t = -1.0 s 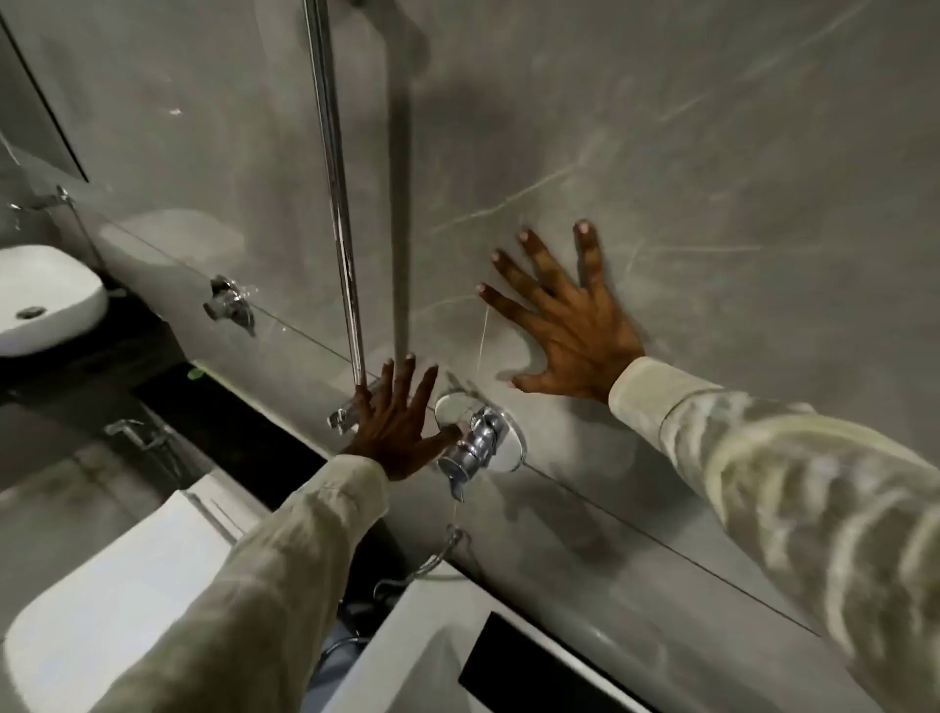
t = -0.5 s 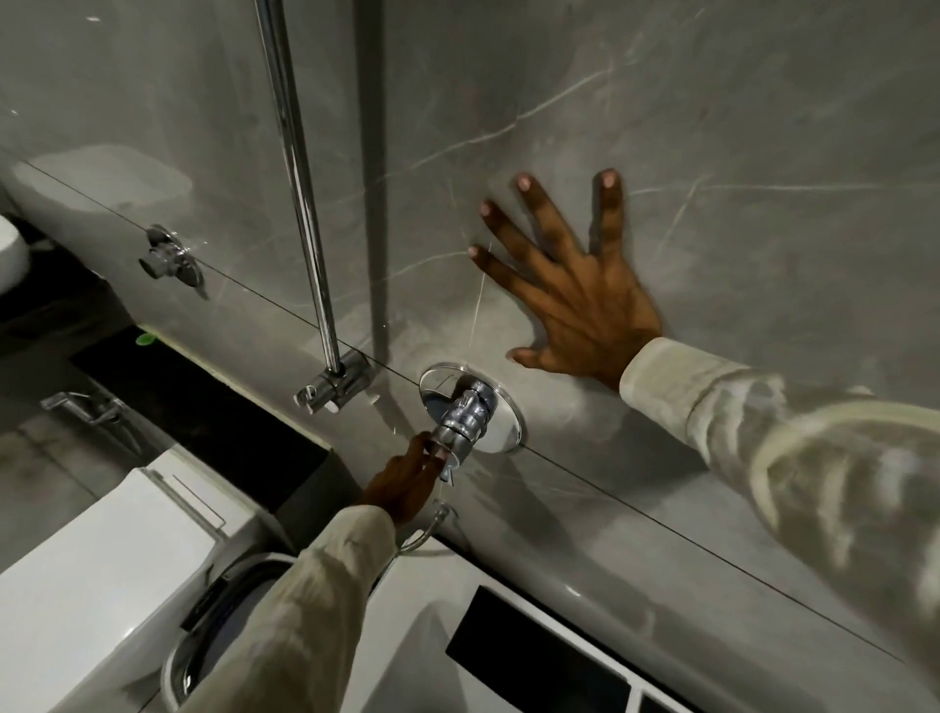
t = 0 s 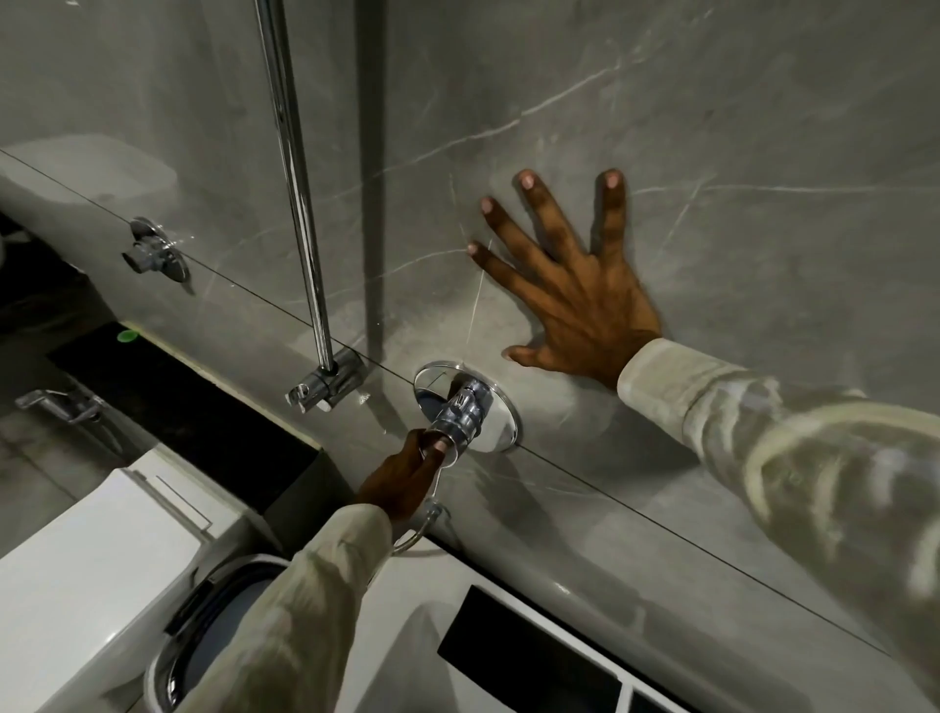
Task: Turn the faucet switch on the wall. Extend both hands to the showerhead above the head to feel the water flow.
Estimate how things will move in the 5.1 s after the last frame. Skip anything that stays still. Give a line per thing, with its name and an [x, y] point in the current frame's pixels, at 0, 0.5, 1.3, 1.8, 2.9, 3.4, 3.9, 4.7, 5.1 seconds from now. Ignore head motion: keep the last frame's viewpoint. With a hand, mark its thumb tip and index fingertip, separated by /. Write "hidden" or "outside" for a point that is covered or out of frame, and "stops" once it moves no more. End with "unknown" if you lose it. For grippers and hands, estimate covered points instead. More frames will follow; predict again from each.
chrome shower faucet handle: [455, 420] [459, 409] [462, 407] [464, 403] hidden hidden hidden hidden hidden
left hand: [443, 440]/[433, 439] [465, 420]/[454, 386] [452, 445]/[461, 404] [447, 430]/[460, 404] unknown

